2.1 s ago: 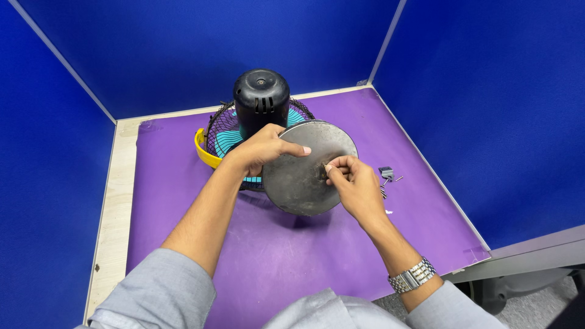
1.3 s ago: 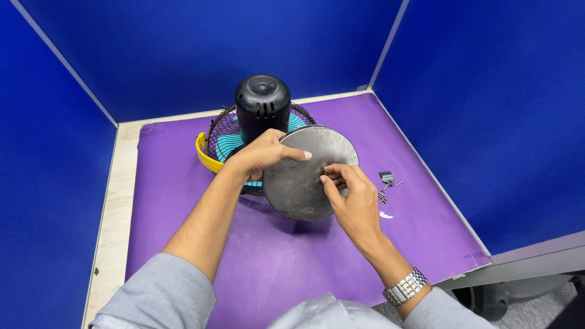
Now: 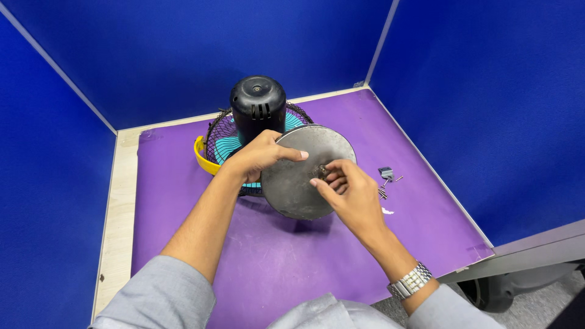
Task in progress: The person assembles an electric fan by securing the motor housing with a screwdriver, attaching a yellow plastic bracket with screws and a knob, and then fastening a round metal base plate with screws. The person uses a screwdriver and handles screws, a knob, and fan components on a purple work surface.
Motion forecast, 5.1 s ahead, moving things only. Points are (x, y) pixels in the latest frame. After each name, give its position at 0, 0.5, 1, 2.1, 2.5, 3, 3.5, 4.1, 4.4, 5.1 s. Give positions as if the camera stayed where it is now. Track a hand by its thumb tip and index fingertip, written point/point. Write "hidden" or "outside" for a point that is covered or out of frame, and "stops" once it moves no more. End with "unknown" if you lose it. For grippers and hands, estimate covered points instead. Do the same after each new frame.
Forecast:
round metal base plate: (308, 172) (305, 178) (330, 236) (306, 168) stops
left hand: (304, 158)/(300, 154) (306, 169)/(304, 165) (327, 282)/(335, 249) (300, 163)/(289, 147) (304, 158)/(297, 142) (304, 161)/(297, 145) stops
right hand: (322, 180)/(331, 172) (356, 185)/(351, 182) (366, 213)/(372, 220) (338, 165)/(344, 173) (340, 161)/(337, 160) (369, 175)/(374, 183) (359, 174)/(352, 181) (320, 172)/(322, 170) (321, 168)/(321, 166) (322, 170)/(326, 167)

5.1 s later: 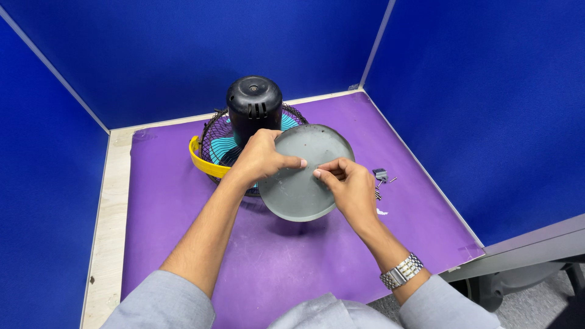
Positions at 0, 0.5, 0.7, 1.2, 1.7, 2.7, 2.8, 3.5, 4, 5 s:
black-handled screwdriver: (354, 185) (354, 185) (354, 185) (354, 185) (357, 171) (360, 223) (360, 223) (361, 217) (360, 219) (365, 215)
small metal screw: (316, 169) (317, 167) (315, 166) (318, 170) (316, 170) (326, 171) stops
right hand: (319, 174)/(323, 171) (316, 169)/(327, 174) (316, 166)/(324, 174) (362, 157)/(359, 174) (352, 173)/(366, 179) (370, 248)/(368, 243) (370, 247)/(369, 242) (369, 252)/(384, 237) (363, 246)/(375, 241) (379, 240)/(387, 238)

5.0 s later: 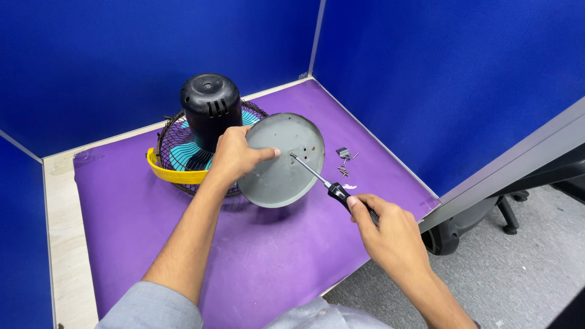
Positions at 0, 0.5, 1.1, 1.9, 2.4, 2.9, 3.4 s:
right hand: (351, 209)/(358, 207) (353, 198)/(357, 211) (358, 199)/(368, 201) (351, 199)/(355, 219) (347, 196)/(353, 199) (333, 211)/(348, 196) (350, 199)/(360, 208)

